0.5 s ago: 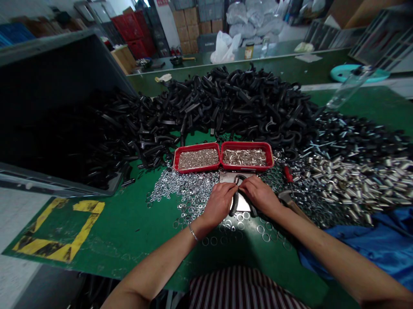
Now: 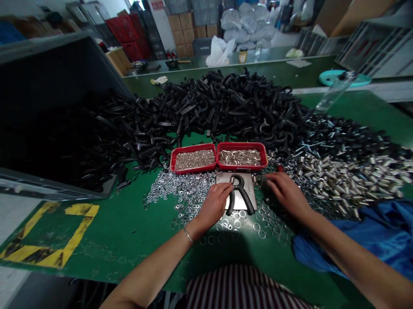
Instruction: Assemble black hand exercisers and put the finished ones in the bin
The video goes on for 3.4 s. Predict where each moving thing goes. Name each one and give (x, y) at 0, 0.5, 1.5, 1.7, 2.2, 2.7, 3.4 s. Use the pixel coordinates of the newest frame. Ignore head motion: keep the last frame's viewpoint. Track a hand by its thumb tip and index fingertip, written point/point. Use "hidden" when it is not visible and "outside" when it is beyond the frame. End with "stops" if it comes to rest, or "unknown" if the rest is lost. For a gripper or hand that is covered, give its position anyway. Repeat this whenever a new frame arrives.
claw hammer with wooden handle: (303, 219) (313, 229) (283, 204) (278, 210) (281, 214) (284, 218) (285, 217)
left hand: (227, 197)/(235, 187) (227, 193)/(229, 184) (228, 196)/(229, 189) (219, 177)/(220, 174) (190, 158)/(192, 157) (224, 169)/(223, 170) (234, 175)/(235, 178)
right hand: (267, 183)/(262, 179) (295, 214)/(301, 214) (261, 194)/(265, 203) (261, 198)/(265, 207) (267, 191)/(265, 197) stops

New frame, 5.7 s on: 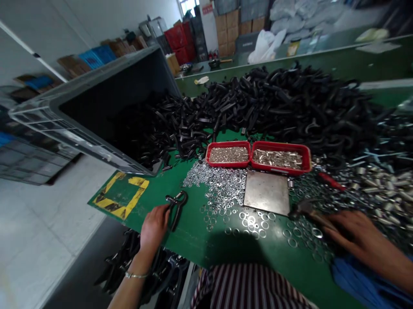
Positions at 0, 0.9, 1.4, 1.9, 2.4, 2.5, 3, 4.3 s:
claw hammer with wooden handle: (339, 233) (386, 263) stops
black plastic exerciser handle: hidden hidden hidden hidden hidden hidden (160, 162) (265, 189)
small silver spring: hidden hidden (293, 193) (293, 200) (290, 202) (294, 193) (289, 194) (289, 182)
left hand: (169, 212)/(172, 205) (202, 183)/(201, 183) (282, 192)/(278, 189) (292, 200)/(287, 196) (286, 206)/(291, 202) (282, 204)/(289, 198) (167, 170)/(170, 164) (271, 178)/(270, 178)
right hand: (326, 230)/(322, 222) (298, 186)/(298, 185) (303, 191)/(300, 189) (298, 199)/(295, 196) (295, 199)/(292, 200) (295, 196)/(293, 193) (290, 195)/(292, 191) (293, 181)/(293, 181)

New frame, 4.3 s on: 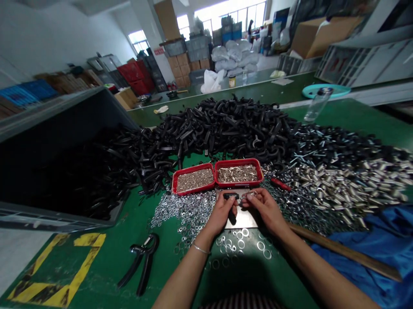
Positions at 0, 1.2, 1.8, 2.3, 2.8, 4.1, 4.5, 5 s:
black plastic exerciser handle: (231, 209) (224, 195) (232, 199) (237, 208) (244, 213) (231, 207) (233, 212) (235, 216)
small silver spring: (248, 197) (222, 186) (226, 190) (227, 190) (235, 192) (226, 190) (229, 196) (230, 198)
left hand: (233, 197)/(234, 195) (229, 187)/(230, 188) (234, 191)/(236, 192) (234, 191)/(236, 193) (241, 193)/(244, 198) (232, 193)/(233, 193) (235, 198)/(235, 201) (233, 200)/(235, 200)
right hand: (249, 195)/(251, 194) (261, 206)/(261, 208) (243, 196)/(241, 200) (246, 210)/(240, 199) (298, 162)/(300, 159) (240, 202)/(244, 207) (240, 204)/(242, 219) (241, 207)/(240, 224)

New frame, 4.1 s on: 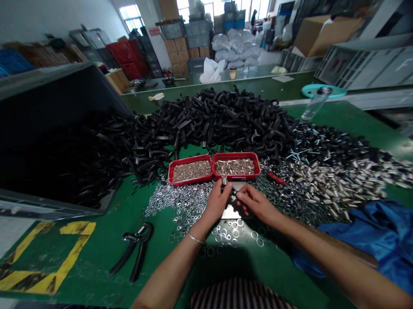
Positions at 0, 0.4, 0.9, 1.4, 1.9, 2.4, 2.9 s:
claw hammer with wooden handle: (319, 232) (319, 232) (319, 232) (319, 232) (319, 232) (316, 231) (303, 217)
black plastic exerciser handle: (229, 197) (230, 202) (232, 206) (229, 204) (232, 199) (226, 198) (226, 198)
small silver spring: (225, 181) (227, 187) (228, 189) (223, 190) (232, 191) (240, 193) (240, 193)
adjusting screw with black knob: (237, 196) (237, 200) (238, 201) (236, 201) (236, 203) stops
left hand: (231, 184)/(232, 185) (234, 189)/(233, 191) (232, 190)/(233, 191) (227, 191)/(229, 193) (242, 194)/(240, 192) (228, 165)/(229, 165) (231, 166)/(232, 168)
right hand: (239, 193)/(242, 197) (239, 194)/(240, 209) (240, 198)/(237, 214) (236, 203)/(236, 205) (255, 215)/(252, 217) (289, 224)/(287, 219) (285, 209)/(285, 206)

